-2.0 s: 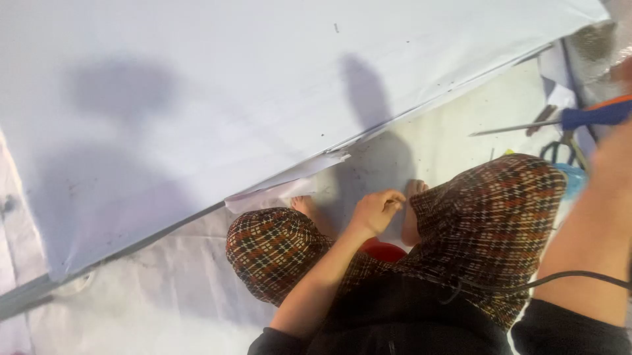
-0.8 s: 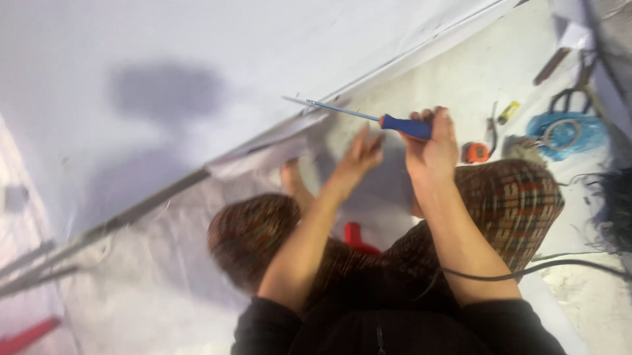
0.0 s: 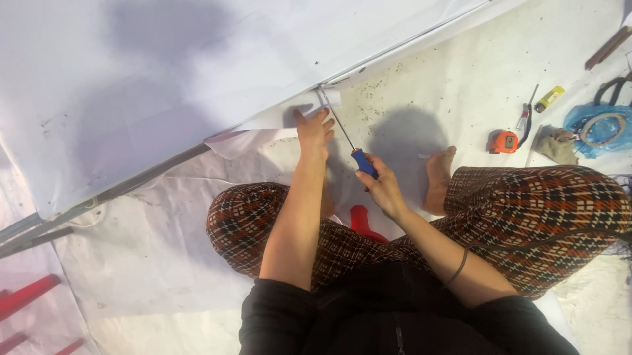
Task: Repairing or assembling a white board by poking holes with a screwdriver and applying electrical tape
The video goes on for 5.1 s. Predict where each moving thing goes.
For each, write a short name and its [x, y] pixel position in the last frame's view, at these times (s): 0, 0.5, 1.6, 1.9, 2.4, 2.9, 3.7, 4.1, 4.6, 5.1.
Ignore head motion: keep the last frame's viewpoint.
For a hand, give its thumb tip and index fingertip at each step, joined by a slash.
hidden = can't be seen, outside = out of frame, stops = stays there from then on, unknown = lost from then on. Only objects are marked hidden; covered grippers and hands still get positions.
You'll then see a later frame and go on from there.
left hand: [292, 111]/[312, 108] [330, 107]/[324, 93] [329, 107]/[320, 93] [324, 105]/[317, 94] [323, 103]/[320, 94] [324, 102]/[319, 94] [355, 134]/[353, 126] [359, 132]/[355, 128] [362, 129]/[361, 125] [344, 115]/[348, 109]
right hand: [357, 172]/[361, 157] [355, 171]/[360, 155] [356, 171]/[362, 168] [353, 176]/[365, 167] [372, 164]/[363, 170] [383, 163]/[372, 168] [364, 175]/[378, 162] [368, 165]/[368, 168] [375, 158]/[371, 164] [375, 158]/[369, 157]

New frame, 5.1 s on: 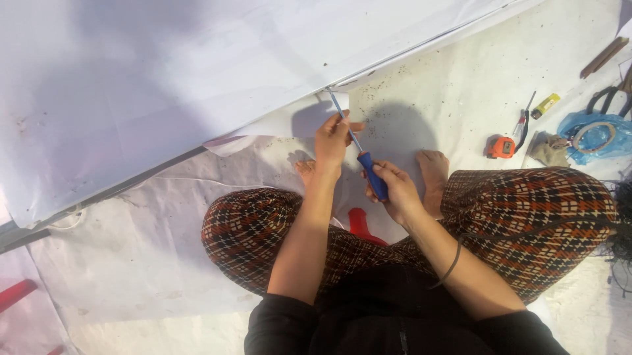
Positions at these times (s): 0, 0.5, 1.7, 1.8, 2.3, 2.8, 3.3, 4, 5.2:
blue and orange screwdriver: [360, 151] [355, 154] [378, 142] [378, 141] [378, 141] [365, 149] stops
left hand: [345, 120]/[348, 114] [346, 121]/[344, 120] [334, 116]/[324, 91] [335, 116]/[325, 90] [339, 115]/[325, 90] [346, 113]/[345, 104] [348, 112]/[346, 109] [339, 105]/[342, 106] [339, 107]/[321, 99]
right hand: [375, 165]/[368, 164] [362, 179]/[361, 172] [383, 161]/[392, 150] [384, 162]/[392, 151] [384, 158]/[393, 150] [381, 162]/[377, 169] [368, 177]/[371, 171] [385, 162]/[372, 171] [385, 164]/[377, 166]

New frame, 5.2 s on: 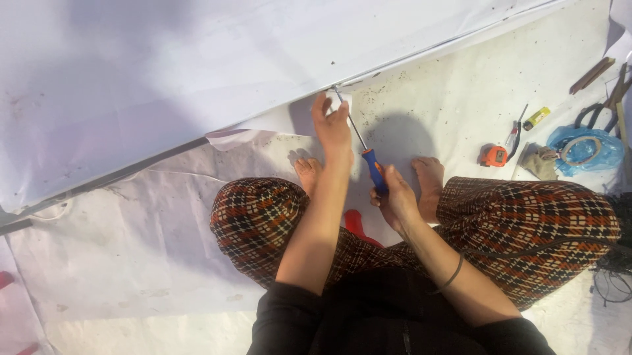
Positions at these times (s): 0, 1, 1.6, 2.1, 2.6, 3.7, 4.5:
blue and orange screwdriver: [365, 149] [346, 150] [364, 148] stops
right hand: [386, 165]/[377, 167] [351, 174]/[356, 167] [366, 175]/[369, 168] [370, 173]/[367, 168] [368, 181]/[376, 168] [377, 171]/[374, 175] [368, 175]/[379, 168]

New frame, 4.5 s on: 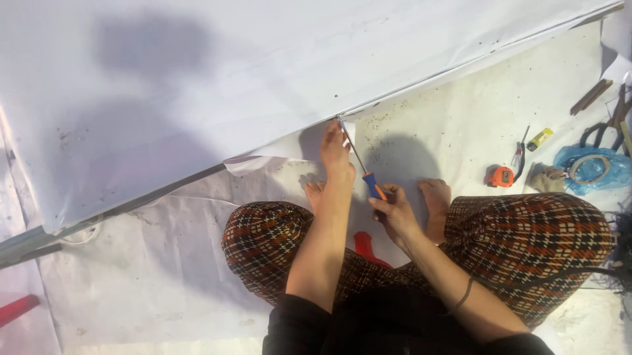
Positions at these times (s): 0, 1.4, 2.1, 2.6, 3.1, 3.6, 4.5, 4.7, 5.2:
blue and orange screwdriver: [365, 173] [386, 152] [396, 139] [381, 140] [390, 135] [392, 128] [401, 116] [400, 116] [408, 111]
right hand: [369, 195]/[379, 187] [405, 175]/[415, 159] [418, 159]/[429, 140] [410, 162]/[410, 137] [419, 150]/[431, 135] [423, 137]/[434, 125] [437, 124]/[443, 98] [433, 124]/[443, 100] [454, 108]/[458, 92]

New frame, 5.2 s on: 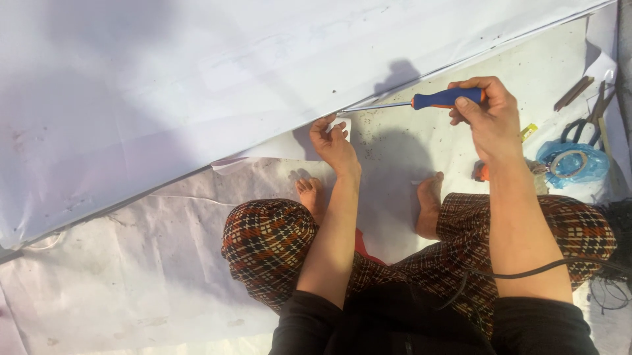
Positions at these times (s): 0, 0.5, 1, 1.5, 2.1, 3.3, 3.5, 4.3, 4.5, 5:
blue and orange screwdriver: [412, 103] [411, 107] [410, 110] [392, 157] [378, 163] [365, 167] [364, 168] [364, 167] [359, 169] [358, 171]
left hand: [337, 130]/[325, 118] [337, 128]/[323, 123] [336, 127]/[324, 122] [335, 127]/[325, 119] [339, 123]/[323, 118] [344, 128]/[355, 127] [345, 128]/[352, 129] [338, 126]/[345, 120] [338, 124]/[341, 120] [335, 124]/[341, 117]
right hand: [458, 101]/[463, 85] [457, 100]/[464, 91] [456, 107]/[464, 97] [408, 179]/[410, 158] [386, 187]/[392, 170] [382, 183]/[376, 179] [364, 199]/[377, 177] [367, 192]/[376, 168] [363, 194]/[366, 171] [363, 194]/[363, 178]

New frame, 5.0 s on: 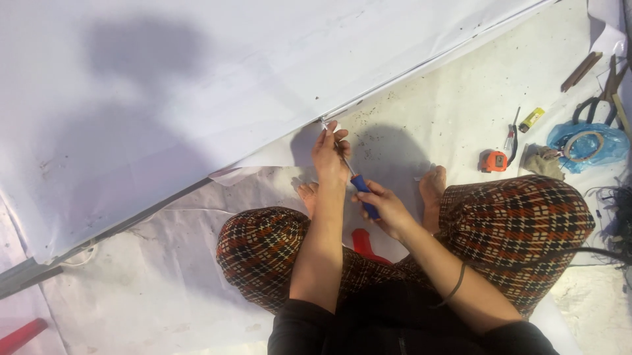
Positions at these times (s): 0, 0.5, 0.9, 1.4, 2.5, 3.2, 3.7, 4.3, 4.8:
blue and orange screwdriver: [354, 175] [353, 174] [354, 174] [357, 174] [355, 179] [359, 177] [357, 179] [377, 169] [572, 159]
left hand: [327, 131]/[333, 123] [326, 133]/[321, 126] [323, 137]/[318, 121] [322, 139]/[321, 124] [315, 124]/[319, 124] [315, 128]/[317, 127] [314, 127]/[319, 127] [318, 124]/[317, 126] [313, 124]/[315, 126]
right hand: [359, 196]/[359, 181] [357, 198]/[361, 186] [360, 192]/[362, 191] [366, 189]/[366, 191] [367, 199]/[366, 195] [366, 205]/[377, 187] [365, 205]/[370, 194] [382, 192]/[390, 178] [564, 181]/[578, 169]

